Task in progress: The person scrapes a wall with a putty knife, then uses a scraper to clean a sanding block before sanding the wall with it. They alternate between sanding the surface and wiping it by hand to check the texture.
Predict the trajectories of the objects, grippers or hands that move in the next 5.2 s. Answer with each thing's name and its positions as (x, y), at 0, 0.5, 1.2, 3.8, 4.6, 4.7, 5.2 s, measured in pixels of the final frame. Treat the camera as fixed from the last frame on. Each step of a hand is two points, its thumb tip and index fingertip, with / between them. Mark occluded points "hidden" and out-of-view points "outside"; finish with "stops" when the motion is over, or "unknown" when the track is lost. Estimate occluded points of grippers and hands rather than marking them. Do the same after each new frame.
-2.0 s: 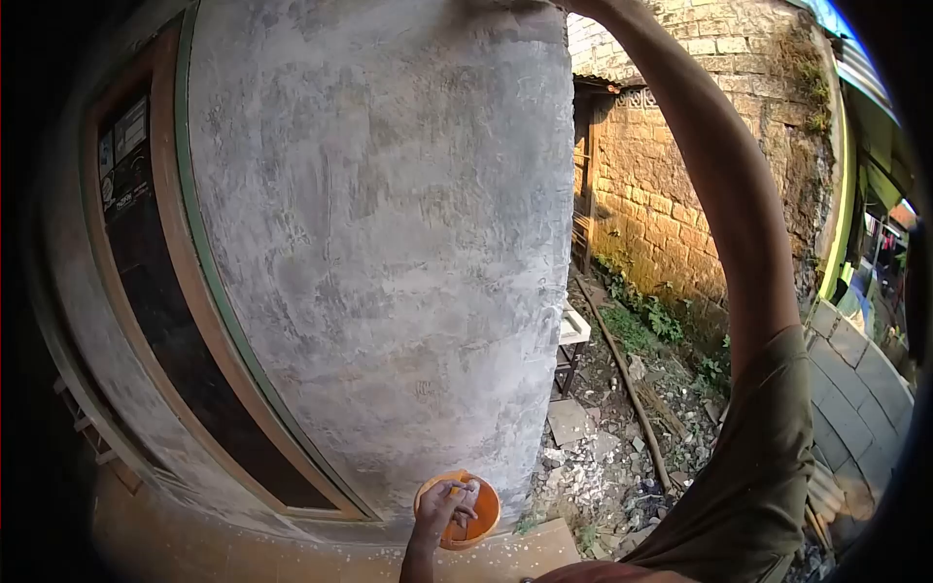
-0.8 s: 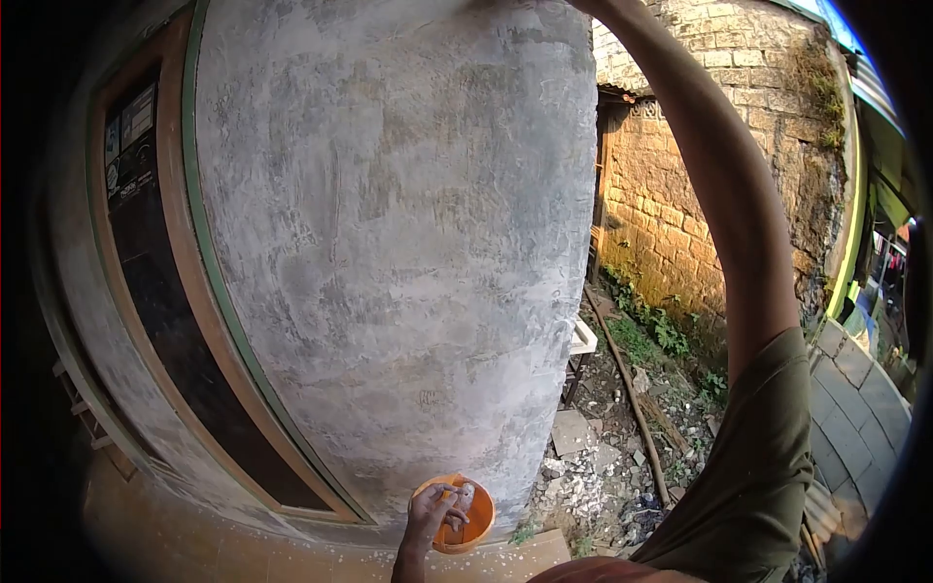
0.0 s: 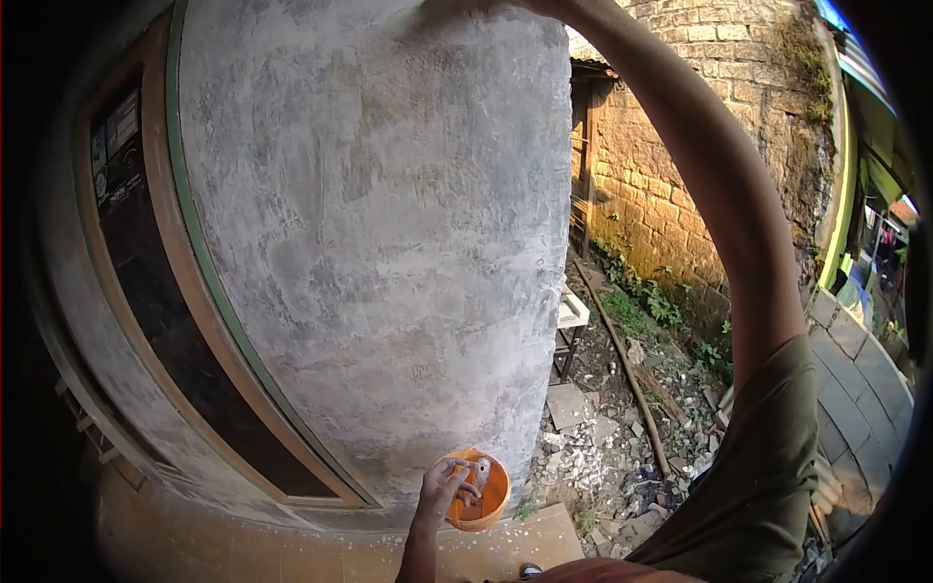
orange plastic bucket: (472, 488) (454, 495) (438, 491) (459, 476) (468, 482) (466, 481) (490, 491)
red plastic scraper: (474, 123) (463, 243) (368, 109) hidden hidden hidden (549, 310)
left hand: (465, 469)/(467, 467) (455, 478)/(458, 473) (439, 472)/(443, 468) (457, 454)/(458, 452) (468, 461)/(469, 459) (470, 460)/(470, 457) (489, 484)/(488, 478)
right hand: outside (491, 225)/(504, 223) (405, 105)/(413, 103) outside outside outside (576, 310)/(574, 306)

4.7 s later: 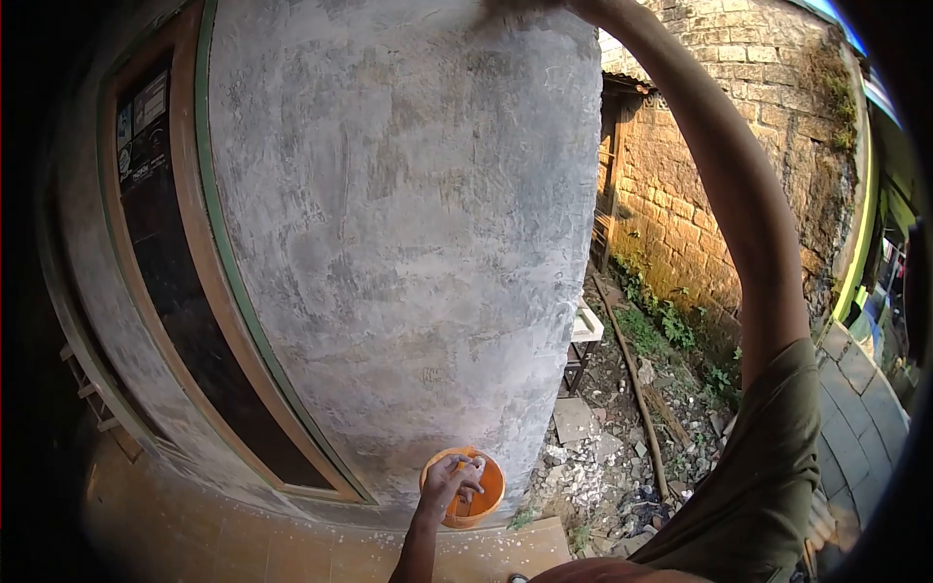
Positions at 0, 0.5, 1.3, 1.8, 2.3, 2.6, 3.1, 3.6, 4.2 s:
orange plastic bucket: (465, 487) (487, 499) (446, 542) (356, 576) (356, 557) (367, 535) (367, 507) (366, 497) (356, 492)
red plastic scraper: hidden (564, 324) (508, 507) (420, 556) (440, 537) (445, 435) (430, 383) (430, 425) (395, 373)
left hand: (471, 466)/(472, 463) (487, 492)/(487, 486) (441, 551)/(442, 545) (365, 580)/(367, 574) (358, 561)/(360, 554) (361, 535)/(364, 529) (361, 505)/(362, 497) (359, 494)/(362, 487) (350, 489)/(352, 481)
right hand: outside (591, 326)/(590, 322) (519, 511)/(521, 512) (432, 561)/(432, 563) (447, 544)/(449, 546) (462, 454)/(458, 438) (445, 396)/(432, 374) (443, 430)/(433, 417) (404, 394)/(390, 370)

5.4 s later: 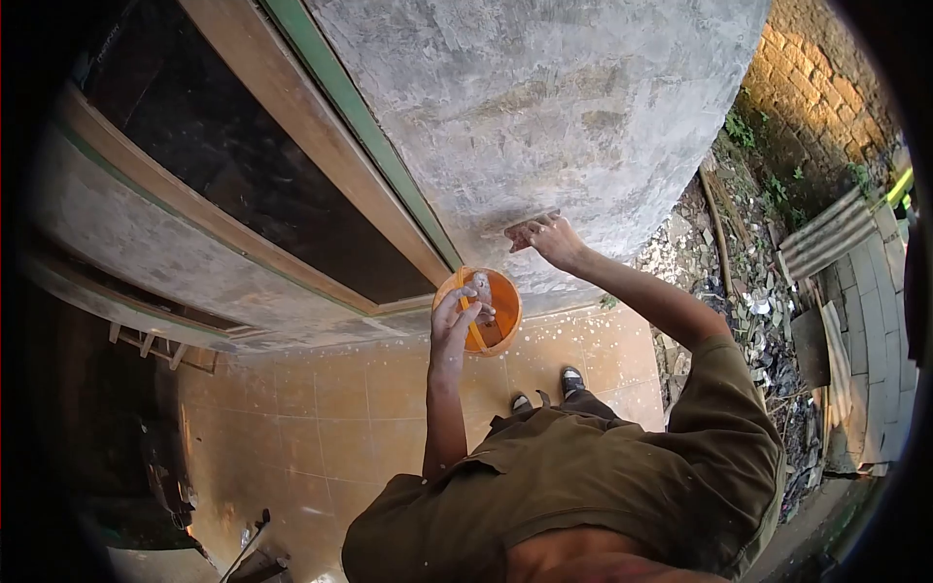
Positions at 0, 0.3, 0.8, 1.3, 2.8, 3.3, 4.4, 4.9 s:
orange plastic bucket: (480, 310) (466, 321) (453, 317) (465, 319) (518, 277) (535, 280) (418, 397) (315, 455)
red plastic scraper: (528, 230) (461, 135) (493, 225) (529, 140) (613, 76) (601, 244) (468, 356) (355, 418)
left hand: (474, 305)/(473, 293) (465, 312)/(464, 303) (450, 311)/(449, 304) (463, 315)/(464, 305) (513, 273)/(511, 261) (528, 276)/(526, 263) (409, 388)/(407, 393) (312, 441)/(312, 445)
right hand: (531, 237)/(521, 223) (496, 144)/(474, 125) (506, 232)/(492, 213) (547, 161)/(527, 135) (632, 102)/(622, 71) (613, 256)/(603, 244) (483, 347)/(477, 351) (360, 412)/(359, 410)

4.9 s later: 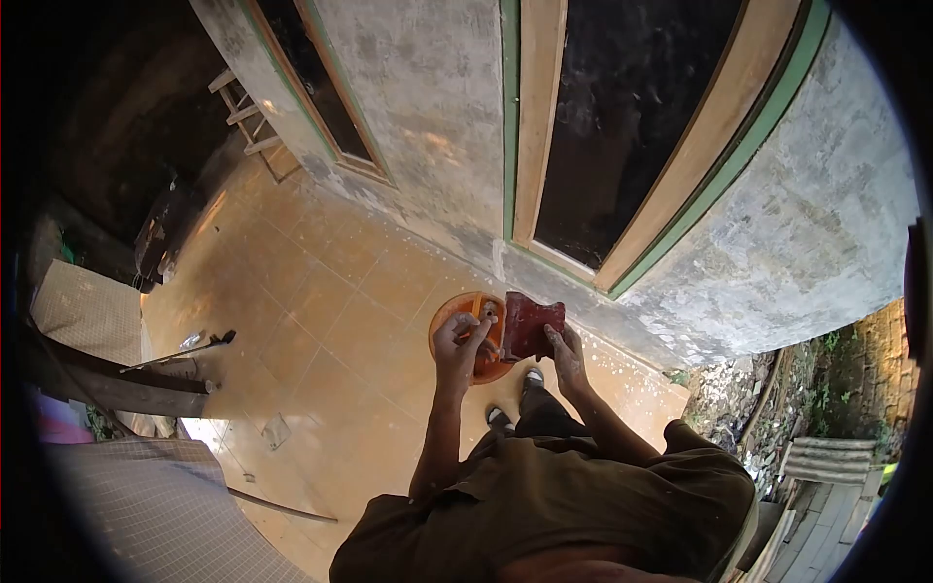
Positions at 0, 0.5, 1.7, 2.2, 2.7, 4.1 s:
orange plastic bucket: (474, 337) (394, 270) (270, 177) (246, 165) (222, 149) (198, 73)
red plastic scraper: (532, 326) (429, 248) (272, 153) (245, 143) (219, 134) hidden
left hand: (486, 321)/(478, 325) (382, 244)/(369, 250) (264, 150)/(262, 153) (238, 140)/(236, 142) (213, 132)/(215, 132) (192, 64)/(195, 61)
right hand: (548, 325)/(540, 323) (437, 249)/(435, 247) (281, 155)/(287, 159) (250, 142)/(256, 140) (223, 134)/(224, 130) (230, 60)/(232, 56)

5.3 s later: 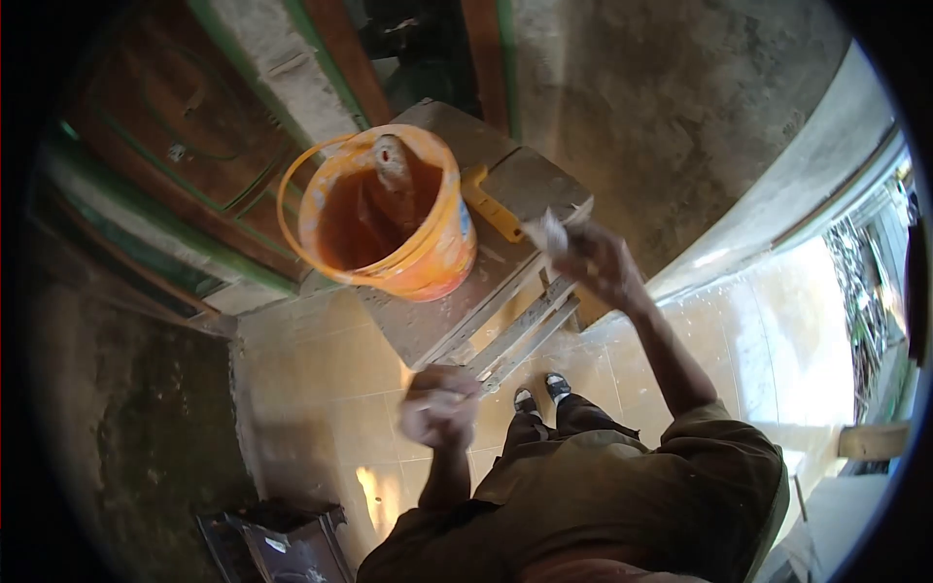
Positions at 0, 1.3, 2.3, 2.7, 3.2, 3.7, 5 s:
gray-brown sanding block: (551, 235) (795, 405) (857, 310) (872, 291) (880, 264) (877, 229) hidden
left hand: (468, 391)/(449, 397) (778, 407)/(777, 401) (848, 310)/(846, 307) (862, 295)/(859, 290) (864, 258)/(863, 254) (864, 216)/(864, 215) unknown
right hand: (556, 270)/(556, 236) (806, 411)/(799, 401) (863, 309)/(857, 303) (873, 293)/(868, 288) (880, 265)/(877, 261) (876, 229)/(874, 228) unknown

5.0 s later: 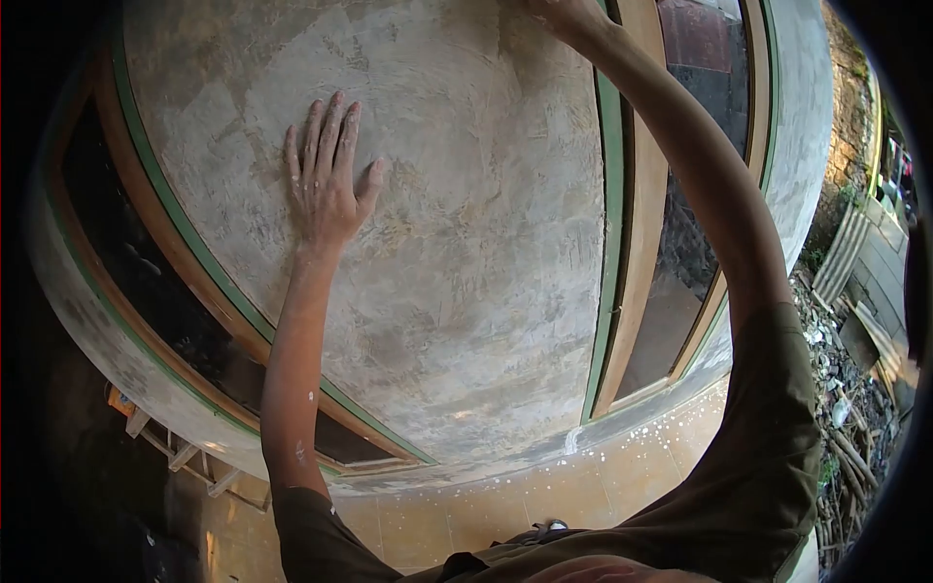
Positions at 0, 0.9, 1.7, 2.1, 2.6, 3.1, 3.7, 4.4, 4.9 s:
gray-brown sanding block: hidden (506, 53) (480, 166) (449, 122) (570, 94) (392, 7) (191, 124) hidden hidden
right hand: (499, 0)/outside (531, 61)/(489, 69) (491, 170)/(451, 168) (455, 143)/(413, 130) (556, 124)/(531, 89) (389, 37)/(364, 8) (204, 145)/(176, 132) (165, 113)/(148, 98) (153, 125)/(138, 112)

